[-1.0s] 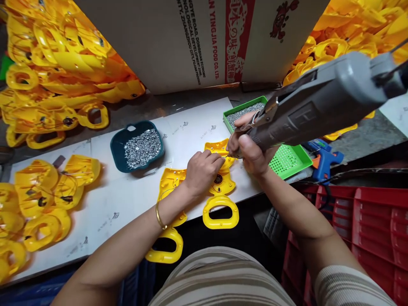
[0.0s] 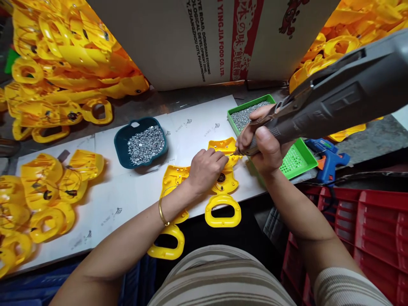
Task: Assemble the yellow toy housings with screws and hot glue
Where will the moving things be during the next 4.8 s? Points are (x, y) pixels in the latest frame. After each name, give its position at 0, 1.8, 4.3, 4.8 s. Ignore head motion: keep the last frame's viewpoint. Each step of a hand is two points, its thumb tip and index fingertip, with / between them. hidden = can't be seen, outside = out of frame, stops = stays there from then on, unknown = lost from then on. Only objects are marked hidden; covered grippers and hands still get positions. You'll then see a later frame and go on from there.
grey electric screwdriver: (335, 98) (293, 101) hidden hidden
right hand: (260, 130)/(254, 118) (233, 135)/(233, 131) unknown

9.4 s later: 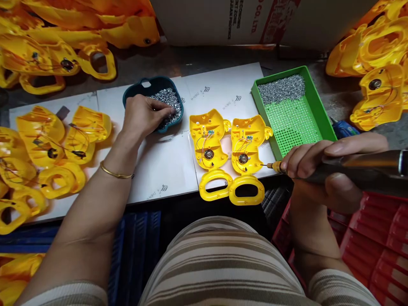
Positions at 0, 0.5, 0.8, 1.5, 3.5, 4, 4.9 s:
grey electric screwdriver: (363, 170) (360, 178) (360, 197) (351, 195) (317, 170) (325, 183) (281, 200)
left hand: (174, 111)/(168, 107) (204, 140)/(203, 134) (244, 179)/(242, 164) (241, 179)/(246, 165) (196, 134)/(199, 129) (174, 110)/(174, 111) (219, 184)/(220, 179)
right hand: (329, 180)/(333, 158) (336, 186)/(342, 163) unknown

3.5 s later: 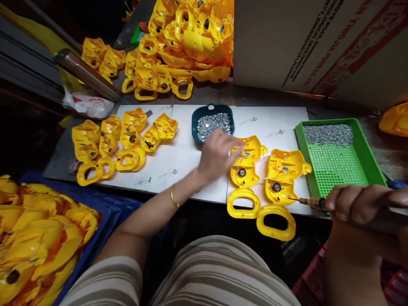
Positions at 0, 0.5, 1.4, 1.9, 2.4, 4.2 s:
grey electric screwdriver: (379, 217) (390, 232) (357, 222) (352, 215) (351, 213) (335, 163)
left hand: (244, 152)/(245, 149) (224, 128)/(224, 128) (254, 202)/(255, 198) (255, 201)/(256, 198) (256, 201)/(255, 200) (251, 192)/(239, 162)
right hand: (407, 231)/(398, 206) (361, 235)/(363, 214) (334, 230)/(327, 202) (317, 228)/(318, 205) (313, 223)/(310, 202) (290, 182)/(284, 158)

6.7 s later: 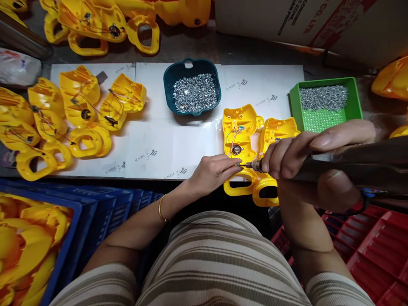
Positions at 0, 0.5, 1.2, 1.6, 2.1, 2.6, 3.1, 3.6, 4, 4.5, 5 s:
grey electric screwdriver: (354, 167) (352, 165) (332, 133) (332, 128) (331, 121) outside outside stops
blue hot glue gun: (368, 194) (368, 194) (368, 194) (368, 194) (368, 194) (368, 194) (368, 194) outside hidden (384, 233) outside
yellow toy housing with loop handle: (271, 146) (271, 146) (271, 146) (271, 146) (271, 146) (271, 146) (276, 167) (251, 165) (243, 169) (234, 168) (233, 165)
yellow toy housing with loop handle: (239, 149) (239, 149) (238, 149) (237, 150) (237, 150) (238, 147) (229, 136) (230, 118) stops
left hand: (241, 168)/(242, 165) (242, 169)/(240, 171) (240, 167)/(225, 139) (239, 165)/(225, 142) (236, 163)/(230, 148) (250, 194)/(256, 169) (224, 182)/(237, 185) (203, 157)/(214, 165) (273, 189)/(277, 144) (264, 191)/(270, 145) (262, 187)/(271, 148)
right hand: (328, 178)/(326, 147) (314, 178)/(312, 154) (261, 156)/(263, 127) unknown

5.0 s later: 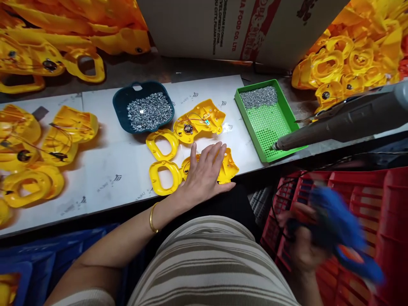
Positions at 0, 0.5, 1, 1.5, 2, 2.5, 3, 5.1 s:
blue hot glue gun: (338, 228) (271, 187) (269, 185) (270, 185) (272, 184) (286, 174) (255, 134) (344, 225)
yellow toy housing with loop handle: (188, 129) (188, 129) (188, 129) (188, 129) (188, 129) (188, 129) (184, 130) (206, 119)
left hand: (232, 183)/(228, 146) (234, 182)/(229, 147) (234, 183)/(230, 148) (235, 183)/(230, 148) (234, 184)/(231, 149) (228, 182)/(222, 144) (222, 136)/(213, 101) (252, 146)/(258, 140)
right hand: (297, 219)/(293, 204) (262, 200)/(254, 195) (261, 199)/(254, 197) (261, 198)/(258, 202) (262, 198)/(271, 214) (270, 189)/(262, 184) (243, 143)/(238, 148) (302, 211)/(278, 195)

